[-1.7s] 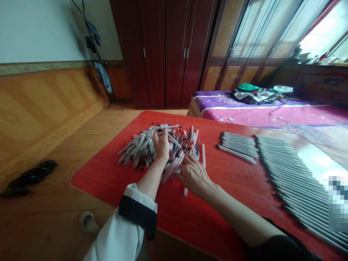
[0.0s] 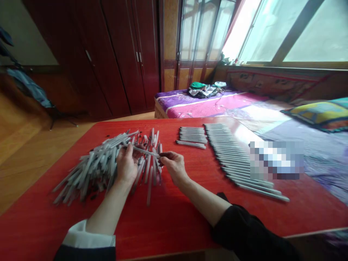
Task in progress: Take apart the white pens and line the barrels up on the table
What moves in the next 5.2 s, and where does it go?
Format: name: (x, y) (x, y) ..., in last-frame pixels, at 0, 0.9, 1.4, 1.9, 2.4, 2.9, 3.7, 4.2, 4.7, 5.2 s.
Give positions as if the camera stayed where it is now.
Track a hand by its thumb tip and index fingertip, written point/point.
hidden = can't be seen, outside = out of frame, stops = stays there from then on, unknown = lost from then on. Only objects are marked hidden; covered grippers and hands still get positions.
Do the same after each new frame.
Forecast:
white pen with black tip: (144, 152) (149, 150) (148, 150) (150, 149) (149, 149) (150, 147) (189, 146) (194, 145) stops
left hand: (134, 143)/(134, 146) (144, 144)/(141, 145) (143, 143)/(142, 145) (143, 144)/(141, 145) (145, 145)/(143, 147) (145, 145)/(144, 145) (144, 145)/(141, 140) (133, 147)/(133, 142) (137, 153)/(137, 154) (156, 159)/(150, 159)
right hand: (161, 158)/(159, 156) (163, 156)/(160, 157) (162, 154)/(161, 154) (164, 152)/(162, 151) (164, 151)/(164, 154) (165, 150)/(163, 153) (193, 146)/(191, 146) (192, 145)/(189, 143) (157, 165)/(154, 168) (157, 168)/(152, 170)

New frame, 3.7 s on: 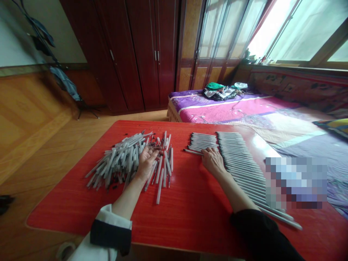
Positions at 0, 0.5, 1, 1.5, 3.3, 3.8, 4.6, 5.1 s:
white pen with black tip: (199, 154) (204, 154) (207, 155) stops
left hand: (158, 151)/(156, 145) (148, 150)/(148, 145) (151, 155)/(151, 156) (167, 163)/(162, 162) (160, 158)/(157, 151) (159, 157)/(158, 150) (154, 154)/(153, 147) (153, 154)/(153, 147)
right hand: (203, 155)/(201, 154) (202, 154)/(199, 151) (168, 169)/(165, 171) (167, 172)/(163, 173) (162, 165)/(164, 166) (159, 161)/(163, 158) (167, 160)/(165, 162) (164, 160)/(164, 162)

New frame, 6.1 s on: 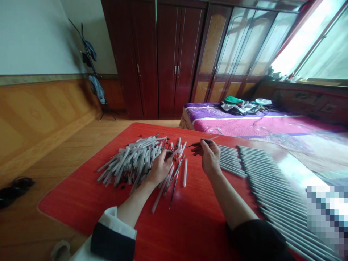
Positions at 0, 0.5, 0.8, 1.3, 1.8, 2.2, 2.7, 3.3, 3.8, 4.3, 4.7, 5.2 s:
white pen barrel: (170, 156) (176, 155) (175, 154) (175, 155) (175, 155) (175, 155) (165, 152) (156, 148) (157, 149) (172, 155) (175, 158) (175, 158)
thin ink refill: (202, 142) (198, 141) (202, 140) (197, 141) (198, 141) (194, 143) hidden hidden hidden hidden hidden hidden
left hand: (174, 156)/(174, 154) (175, 158)/(176, 156) (173, 158)/(175, 156) (173, 158)/(176, 156) (173, 158)/(175, 156) (174, 158)/(178, 155) (171, 154)/(172, 151) (160, 149)/(160, 146) (159, 150)/(160, 146) (172, 158)/(175, 153) (174, 161)/(178, 155) (174, 161)/(179, 155)
right hand: (202, 139)/(202, 142) (196, 142)/(196, 143) (200, 139)/(200, 140) (194, 141)/(193, 143) (195, 141)/(194, 144) (191, 142)/(191, 145) (189, 148)/(187, 152) (181, 160)/(180, 162) (176, 159)/(176, 161) (189, 150)/(185, 151) (187, 154)/(183, 153) (187, 154)/(183, 153)

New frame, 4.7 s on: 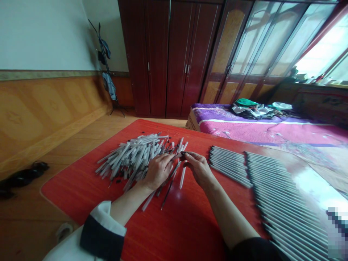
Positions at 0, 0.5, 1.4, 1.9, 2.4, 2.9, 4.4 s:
right hand: (185, 155)/(182, 154) (185, 155)/(181, 154) (182, 156)/(179, 154) (182, 156)/(179, 154) (182, 157)/(179, 155) (182, 158)/(179, 158) (179, 157)/(178, 161)

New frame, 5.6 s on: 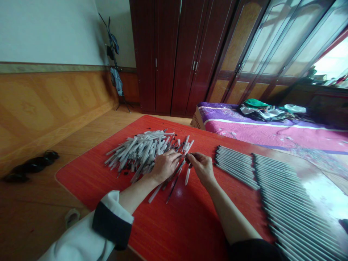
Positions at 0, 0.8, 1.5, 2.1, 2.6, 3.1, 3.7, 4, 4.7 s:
white pen barrel: (178, 157) (177, 156) (178, 157) (176, 156) (173, 153) (172, 154) (183, 162) (178, 156) (185, 157)
left hand: (181, 158)/(183, 157) (179, 158)/(183, 156) (181, 159)/(184, 158) (179, 159)/(181, 160) (177, 156)/(180, 153) (176, 155)/(179, 152) (183, 164)/(187, 161) (181, 158)/(182, 154) (180, 151)/(176, 149)
right hand: (188, 153)/(185, 157) (188, 153)/(185, 155) (186, 154)/(185, 158) (186, 151)/(186, 162) (185, 148)/(185, 144) (177, 164)/(177, 161) (200, 163)/(198, 166) (205, 163)/(202, 167) (199, 171)/(196, 167)

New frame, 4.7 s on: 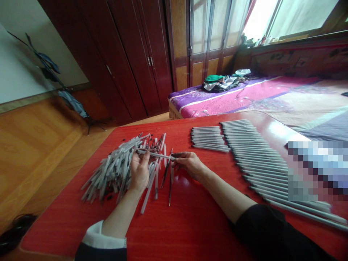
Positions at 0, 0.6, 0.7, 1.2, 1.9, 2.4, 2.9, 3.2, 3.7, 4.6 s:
white pen barrel: (156, 154) (157, 155) (157, 155) (158, 155) (164, 156) (210, 153) (210, 151) (207, 152) stops
left hand: (150, 151)/(147, 150) (152, 152)/(150, 151) (153, 153)/(150, 151) (155, 153)/(152, 152) (163, 157)/(161, 152) (158, 155)/(157, 151) (152, 152)/(151, 149) (141, 149)/(142, 147) (125, 148)/(128, 148) (139, 150)/(139, 146)
right hand: (174, 160)/(172, 158) (173, 160)/(172, 161) (173, 160)/(172, 164) (173, 159)/(173, 162) (179, 160)/(178, 163) (219, 153)/(215, 155) (218, 151)/(215, 152) (218, 150)/(215, 151) (167, 143)/(168, 144) (170, 167)/(170, 171)

